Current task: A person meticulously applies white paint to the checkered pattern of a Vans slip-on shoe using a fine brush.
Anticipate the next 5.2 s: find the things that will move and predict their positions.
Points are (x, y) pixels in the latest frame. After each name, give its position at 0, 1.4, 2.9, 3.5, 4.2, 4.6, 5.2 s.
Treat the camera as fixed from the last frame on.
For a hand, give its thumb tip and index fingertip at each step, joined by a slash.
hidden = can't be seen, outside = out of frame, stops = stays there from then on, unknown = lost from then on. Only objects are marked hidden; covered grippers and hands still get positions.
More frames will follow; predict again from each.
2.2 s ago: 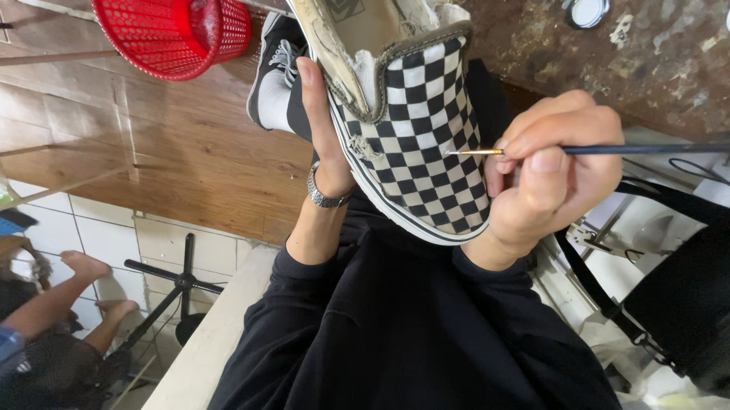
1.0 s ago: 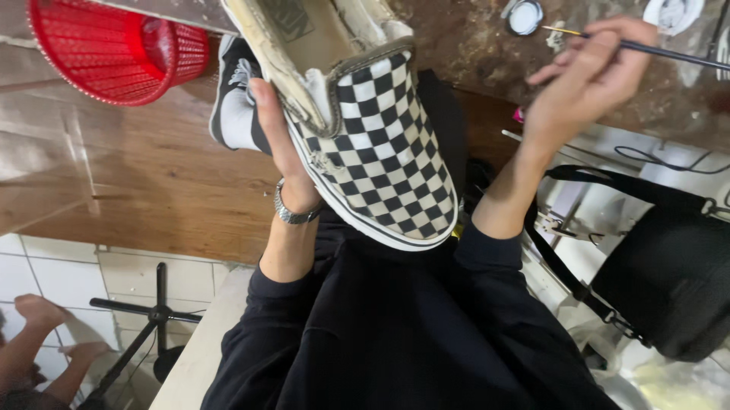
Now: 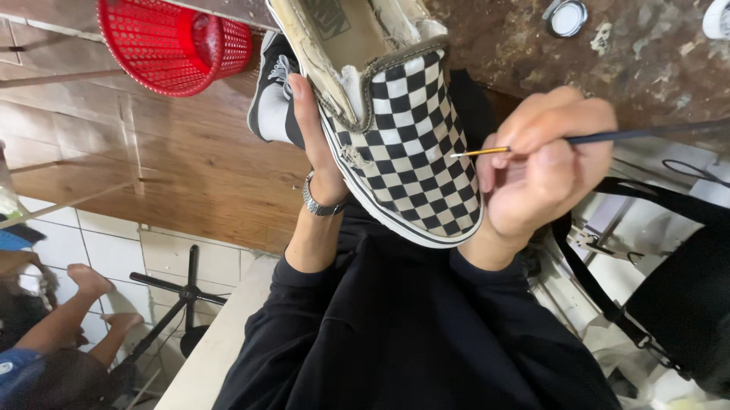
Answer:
fine paintbrush with dark blue handle: (593, 138) (577, 141) stops
left hand: (302, 99)/(297, 65) (294, 76)/(329, 26) stops
right hand: (555, 133)/(523, 137) (522, 136)/(491, 144) (516, 138)/(487, 145) (514, 139)/(487, 149) (520, 137)/(495, 143) stops

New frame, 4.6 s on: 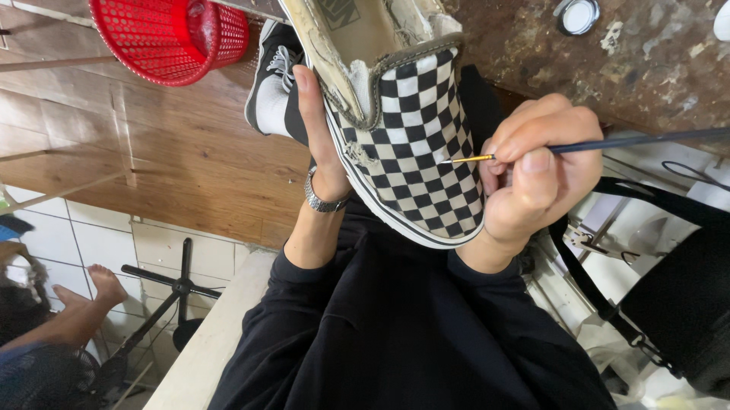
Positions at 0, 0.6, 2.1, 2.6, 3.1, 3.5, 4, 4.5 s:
checkered slip-on shoe: (403, 90) (402, 90) (398, 90) (378, 69) (393, 70) (359, 22) (351, 96) (365, 112)
fine paintbrush with dark blue handle: (589, 146) (588, 144) (587, 146) (691, 142) (721, 64) (711, 53) outside (558, 198)
left hand: (295, 70)/(334, 19) (296, 71)/(331, 20) (294, 71)/(328, 22) (278, 53)/outside (339, 39)/outside (262, 42)/outside (387, 169)/(378, 116) (307, 78)/(340, 33)
right hand: (537, 141)/(505, 144) (534, 142)/(502, 145) (534, 139)/(500, 142) (676, 137)/(647, 126) (664, 42)/(641, 38) (634, 33)/(615, 28) outside/(719, 79) (550, 176)/(532, 141)

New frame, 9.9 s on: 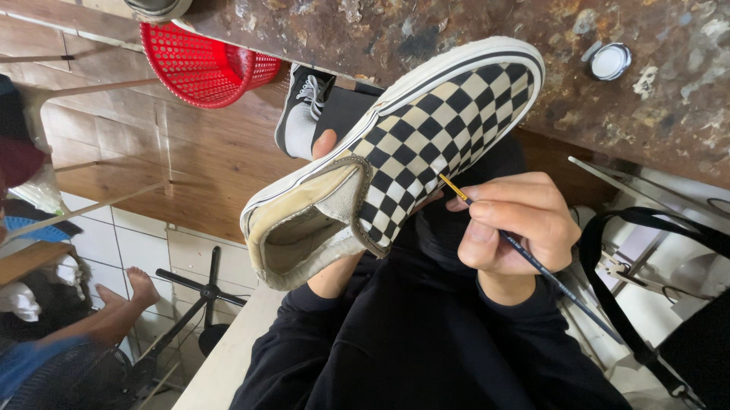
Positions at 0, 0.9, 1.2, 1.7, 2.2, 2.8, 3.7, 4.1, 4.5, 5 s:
checkered slip-on shoe: hidden (369, 177) (365, 175) (379, 164) (385, 165) stops
fine paintbrush with dark blue handle: (525, 253) (677, 147) (671, 146) (662, 224) (547, 251) (542, 256) stops
right hand: (471, 214)/(478, 211) (643, 102)/(634, 92) (638, 102)/(631, 91) (628, 171)/(620, 177) (505, 217)/(494, 207) (490, 213)/(486, 202) stops

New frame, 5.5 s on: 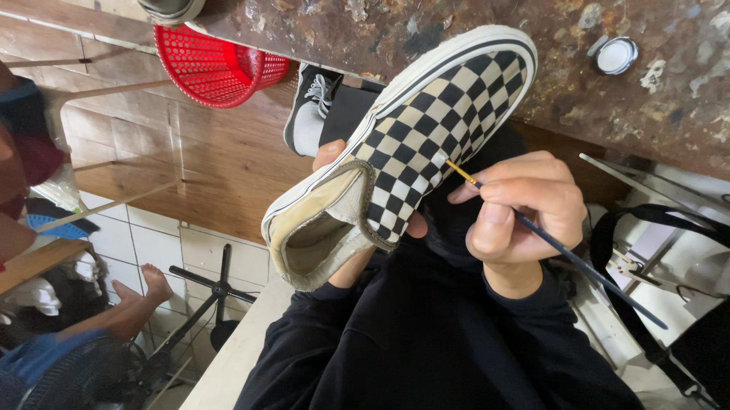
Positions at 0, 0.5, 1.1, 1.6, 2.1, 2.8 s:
checkered slip-on shoe: (392, 159) (393, 159) (374, 82) (343, 63) (354, 102) (357, 138)
fine paintbrush with dark blue handle: (549, 238) (549, 237) (586, 234) (608, 247) (602, 240) (702, 180)
left hand: (395, 193)/(372, 149) (395, 191)/(374, 149) (378, 136)/(372, 112) (273, 149)/(300, 108) (272, 127)/(305, 106) (302, 131)/(329, 48)
right hand: (496, 197)/(496, 187) (500, 193)/(497, 185) (570, 208)/(563, 196) (588, 219)/(575, 199) (594, 218)/(580, 198) (680, 140)/(686, 117)

